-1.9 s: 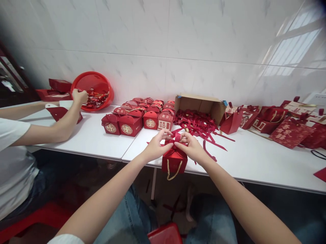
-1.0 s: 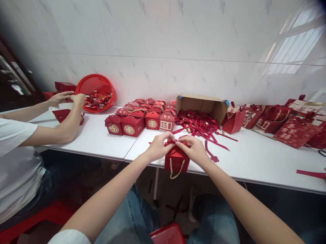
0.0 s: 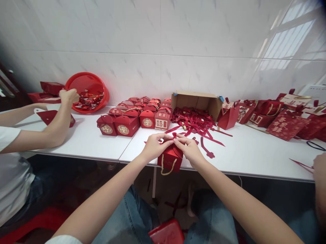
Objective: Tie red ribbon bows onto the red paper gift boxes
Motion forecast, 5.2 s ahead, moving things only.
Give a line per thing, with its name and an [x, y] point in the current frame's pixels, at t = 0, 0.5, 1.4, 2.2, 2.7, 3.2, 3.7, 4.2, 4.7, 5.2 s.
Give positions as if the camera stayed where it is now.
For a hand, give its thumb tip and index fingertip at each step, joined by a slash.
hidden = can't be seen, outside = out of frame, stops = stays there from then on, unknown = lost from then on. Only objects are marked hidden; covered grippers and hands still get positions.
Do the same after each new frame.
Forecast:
left hand: [174, 141]/[174, 141] [172, 143]/[171, 144] [170, 143]/[168, 143] [172, 141]/[168, 146] [173, 139]/[176, 142] [174, 140]/[173, 143] [177, 143]/[170, 147] [176, 146]/[167, 149] stops
right hand: [173, 138]/[170, 142] [182, 143]/[179, 140] [181, 144]/[170, 145] [182, 144]/[170, 147] [182, 145]/[170, 149] [180, 142]/[175, 141] [178, 138]/[182, 136] [181, 138]/[187, 136] [178, 165]/[183, 156] [176, 159]/[173, 159]

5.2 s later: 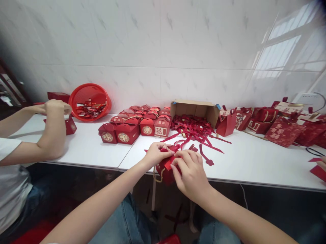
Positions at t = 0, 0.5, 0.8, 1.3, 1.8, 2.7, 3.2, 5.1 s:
red gift box with gold cord and ribbon bow: [168, 169] [171, 168] [171, 168] [172, 170] [173, 168] [173, 168] [172, 167] [237, 137]
left hand: [176, 153]/[166, 155] [175, 155]/[165, 156] [175, 154]/[166, 156] [175, 154]/[164, 156] [176, 155]/[165, 156] [172, 151]/[169, 152] [169, 146]/[170, 149] [147, 160]/[149, 155]
right hand: [175, 166]/[172, 166] [184, 138]/[180, 144] [175, 147]/[178, 153] [177, 148]/[180, 153] [179, 148]/[181, 150] [181, 149]/[181, 153] [170, 154]/[171, 155] [234, 148]/[266, 142]

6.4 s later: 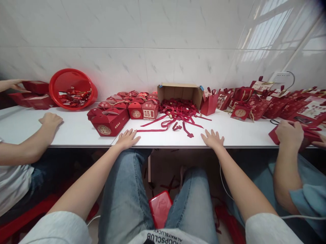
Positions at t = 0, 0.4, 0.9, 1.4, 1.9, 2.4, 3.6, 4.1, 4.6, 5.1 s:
red gift box with gold emblem and lettering: [110, 122] [110, 122] [110, 122] [110, 122] [110, 122] [110, 122] [110, 122] [110, 122] [127, 135] [150, 153]
long red satin ribbon: [157, 130] [157, 130] [157, 130] [157, 130] [157, 130] [157, 130] [184, 150] [214, 134] [204, 162] [172, 156]
left hand: [140, 137]/[136, 130] [140, 137]/[138, 131] [140, 137]/[138, 133] [137, 135]/[136, 131] [136, 136]/[136, 138] [135, 136]/[135, 140] [108, 109]/[112, 122] [161, 184]/[165, 178] unknown

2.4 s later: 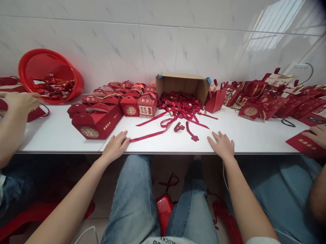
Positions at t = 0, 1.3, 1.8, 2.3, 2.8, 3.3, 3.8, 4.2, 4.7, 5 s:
red gift box with gold emblem and lettering: [98, 121] [98, 121] [98, 121] [119, 139] [147, 164] [148, 168] [153, 171] stops
long red satin ribbon: [154, 134] [188, 157] [231, 145] [214, 176] [176, 169] [166, 170] [165, 175] [165, 177] [163, 176] [157, 173]
left hand: [129, 139]/[129, 142] [86, 109]/[97, 125] [162, 205]/[167, 196] unknown

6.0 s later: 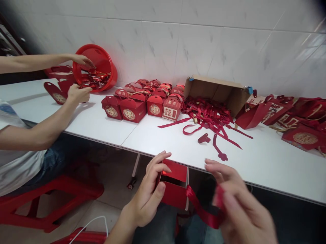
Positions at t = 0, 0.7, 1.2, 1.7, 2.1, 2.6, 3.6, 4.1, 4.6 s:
red gift box with gold emblem and lettering: [174, 184] [166, 183] [164, 182] [165, 183] [164, 183] [165, 187] [173, 189] [179, 173] [185, 138]
long red satin ribbon: [204, 213] [160, 184] [159, 187] [156, 182] [170, 199] [170, 190] [173, 187] [184, 148] [185, 123]
left hand: [163, 182]/[172, 172] [154, 186]/[169, 165] [153, 188]/[167, 166] [149, 177]/[154, 180] [148, 170]/[149, 177] [153, 172]/[152, 175] [95, 142]/[88, 149] unknown
right hand: [217, 216]/[210, 218] [164, 183]/[159, 188] [164, 183]/[160, 192] [161, 183]/[155, 184] [202, 186]/[200, 179] [179, 209]/[184, 213] [252, 202]/[254, 223] [310, 117]/[284, 137] [225, 128]/[240, 138]

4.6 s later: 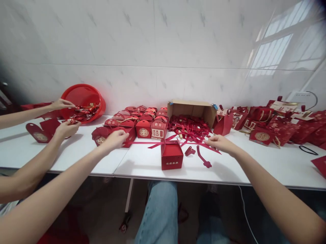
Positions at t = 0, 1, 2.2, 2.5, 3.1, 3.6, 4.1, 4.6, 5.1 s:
long red satin ribbon: [171, 142] [170, 141] [173, 141] [174, 140] [174, 141] [173, 141] [168, 125] [165, 129] [161, 129]
left hand: [131, 134]/[124, 137] [142, 160]/[145, 161] [143, 126]/[140, 125] [149, 111]/[146, 110] [164, 98]/[164, 102] [167, 96]/[167, 102] [178, 98]/[175, 103] [180, 111]/[175, 102] [171, 118]/[171, 115]
right hand: [202, 140]/[214, 147] [199, 146]/[200, 146] [201, 122]/[200, 125] [202, 110]/[200, 111] [194, 96]/[193, 99] [191, 94]/[189, 98] [182, 97]/[187, 100] [178, 109]/[176, 116] [177, 119]/[171, 121]

